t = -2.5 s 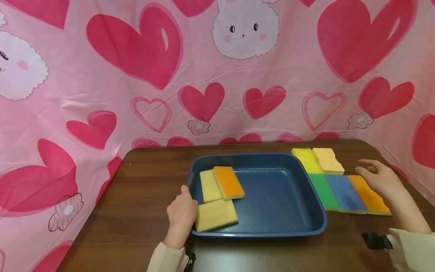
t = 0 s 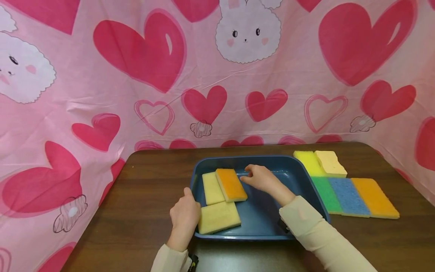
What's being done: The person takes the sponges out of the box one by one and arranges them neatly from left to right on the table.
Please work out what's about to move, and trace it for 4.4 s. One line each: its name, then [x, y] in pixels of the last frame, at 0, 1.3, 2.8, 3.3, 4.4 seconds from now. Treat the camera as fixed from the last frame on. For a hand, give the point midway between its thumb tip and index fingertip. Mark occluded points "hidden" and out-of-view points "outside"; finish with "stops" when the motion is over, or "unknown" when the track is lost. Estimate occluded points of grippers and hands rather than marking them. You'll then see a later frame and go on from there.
right hand: [244, 177] [239, 186] [236, 185] [237, 185] [243, 179]

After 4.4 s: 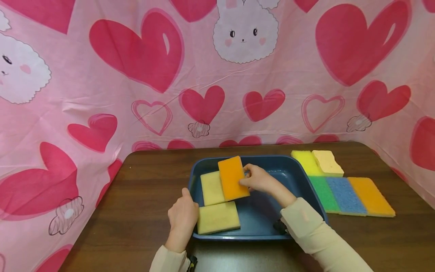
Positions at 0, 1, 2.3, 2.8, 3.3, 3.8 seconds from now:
orange-topped sponge: [234, 178] [249, 167] [285, 169] [302, 173] [317, 178] [334, 187]
right hand: [241, 179] [256, 168] [294, 171] [316, 174] [333, 180] [350, 186]

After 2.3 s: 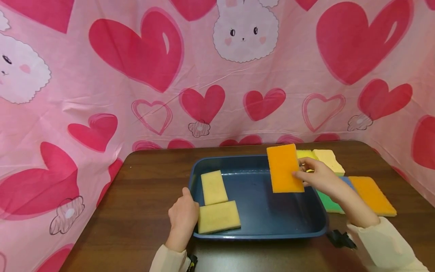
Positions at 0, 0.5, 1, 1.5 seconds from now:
orange-topped sponge: [285, 168] [303, 172] [317, 178] [334, 186]
right hand: [295, 170] [316, 173] [334, 179] [351, 186]

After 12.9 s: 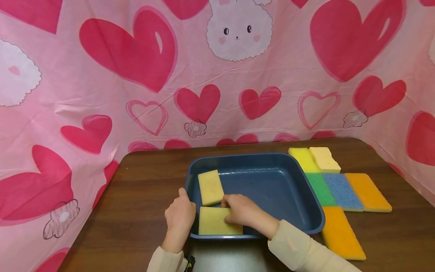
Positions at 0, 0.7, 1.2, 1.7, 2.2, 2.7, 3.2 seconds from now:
large pale yellow sponge: [221, 221] [224, 219] [226, 211] [235, 201] [244, 195] [254, 190] [276, 183]
right hand: [225, 219] [228, 214] [233, 207] [243, 201] [253, 195] [264, 189] [287, 183]

